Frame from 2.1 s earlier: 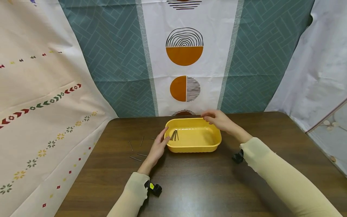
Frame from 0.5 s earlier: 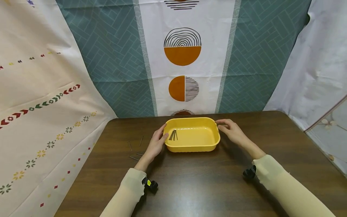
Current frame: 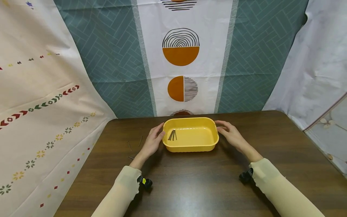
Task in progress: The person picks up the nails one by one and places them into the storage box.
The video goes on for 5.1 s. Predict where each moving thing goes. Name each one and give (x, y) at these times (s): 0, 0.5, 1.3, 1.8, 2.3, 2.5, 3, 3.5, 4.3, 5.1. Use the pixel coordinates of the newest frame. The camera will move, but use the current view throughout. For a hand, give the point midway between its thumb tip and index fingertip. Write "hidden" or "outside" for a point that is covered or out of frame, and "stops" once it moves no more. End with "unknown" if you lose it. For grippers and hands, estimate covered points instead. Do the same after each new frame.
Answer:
left hand: (162, 128) (160, 126) (158, 127) (157, 128) (151, 129) (149, 130) (150, 131) (153, 133) (154, 138) (154, 142)

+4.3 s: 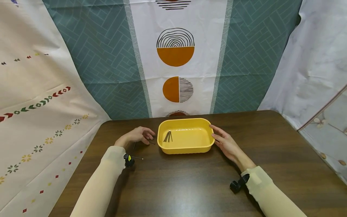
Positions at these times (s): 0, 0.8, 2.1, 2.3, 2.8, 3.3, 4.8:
thin metal nail: (151, 143) (151, 142) (152, 132) (153, 129) hidden hidden hidden
left hand: (150, 139) (149, 144) (151, 130) (152, 128) (157, 123) (163, 121) (173, 130)

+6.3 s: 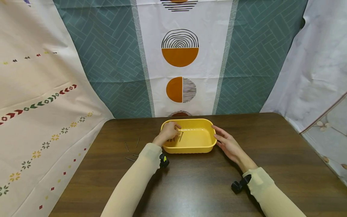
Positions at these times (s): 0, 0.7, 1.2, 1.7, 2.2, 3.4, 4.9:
left hand: (179, 131) (176, 122) (165, 120) (151, 119) (142, 122) (133, 132) (139, 139)

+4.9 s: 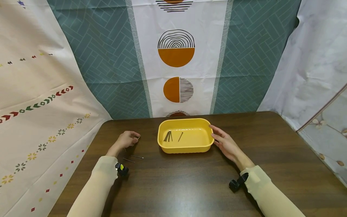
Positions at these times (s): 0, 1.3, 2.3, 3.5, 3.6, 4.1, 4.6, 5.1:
thin metal nail: (136, 142) (141, 135) (153, 130) (164, 128) (165, 128) (170, 130) (173, 133) (174, 135)
left hand: (136, 139) (139, 130) (152, 125) (164, 123) (165, 123) (170, 126) (173, 129) (173, 131)

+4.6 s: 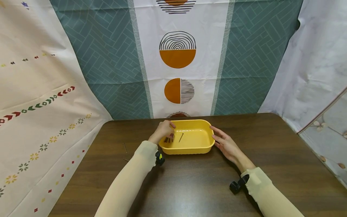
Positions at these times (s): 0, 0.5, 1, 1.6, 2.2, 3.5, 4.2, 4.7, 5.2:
left hand: (173, 130) (174, 132) (174, 133) (174, 134) (176, 123) (150, 124) (132, 129) (135, 138) (138, 147)

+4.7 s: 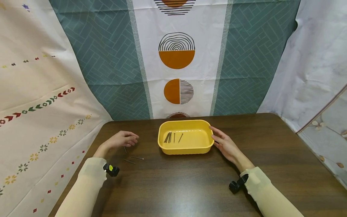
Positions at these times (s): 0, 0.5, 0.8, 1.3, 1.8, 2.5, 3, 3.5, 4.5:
thin metal nail: (138, 158) (138, 158) (138, 158) (138, 158) (139, 158) (139, 151) (140, 146) (144, 140) (155, 132)
left hand: (135, 138) (137, 147) (138, 152) (138, 157) (137, 159) (137, 152) (140, 144) (144, 138) (156, 129)

